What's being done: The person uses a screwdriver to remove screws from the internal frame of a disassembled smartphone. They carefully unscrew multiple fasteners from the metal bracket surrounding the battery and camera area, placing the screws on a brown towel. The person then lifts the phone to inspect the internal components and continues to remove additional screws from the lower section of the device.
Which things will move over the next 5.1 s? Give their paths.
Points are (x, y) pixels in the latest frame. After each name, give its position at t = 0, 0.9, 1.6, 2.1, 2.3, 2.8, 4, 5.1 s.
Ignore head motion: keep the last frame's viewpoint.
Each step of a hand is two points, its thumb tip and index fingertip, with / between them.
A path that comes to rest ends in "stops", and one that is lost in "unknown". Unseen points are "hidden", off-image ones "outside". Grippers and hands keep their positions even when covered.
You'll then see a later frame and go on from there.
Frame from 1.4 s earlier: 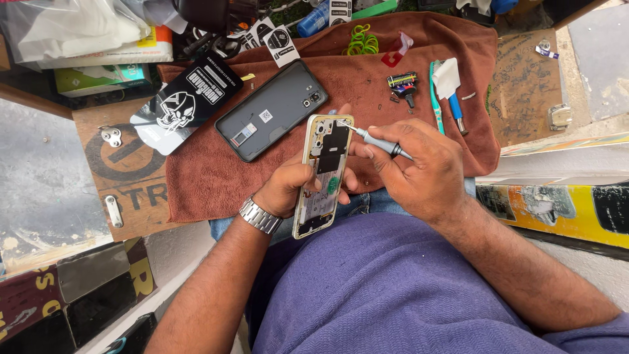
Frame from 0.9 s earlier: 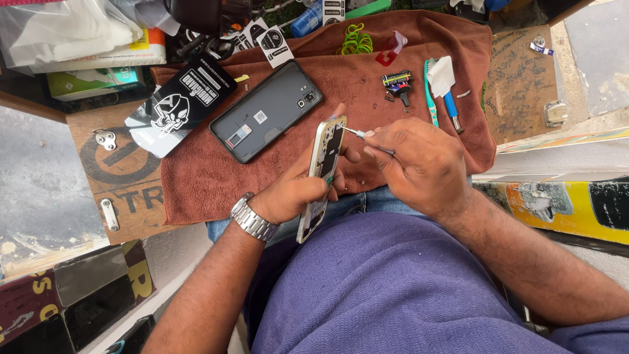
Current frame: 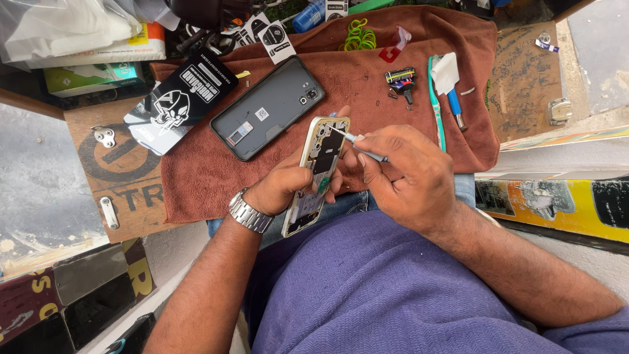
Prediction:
white disassembled smartphone: (316, 177) (315, 177) (317, 178) (312, 183) (315, 183) (314, 181) (320, 187) (289, 140)
small gray screwdriver: (366, 149) (375, 148) (370, 156) (365, 156) (368, 157) (373, 157) (378, 152) (341, 197)
left hand: (314, 182)/(343, 124) (326, 186)/(338, 111) (318, 181)/(339, 115) (319, 183)/(348, 148) (327, 180)/(340, 128) (323, 181)/(341, 127) (334, 186)/(344, 128) (279, 131)/(295, 94)
right hand: (362, 157)/(360, 141) (374, 155)/(371, 139) (364, 162)/(364, 148) (372, 168)/(355, 160) (362, 163)/(363, 151) (364, 164)/(366, 149) (367, 158)/(374, 145) (338, 208)/(335, 191)

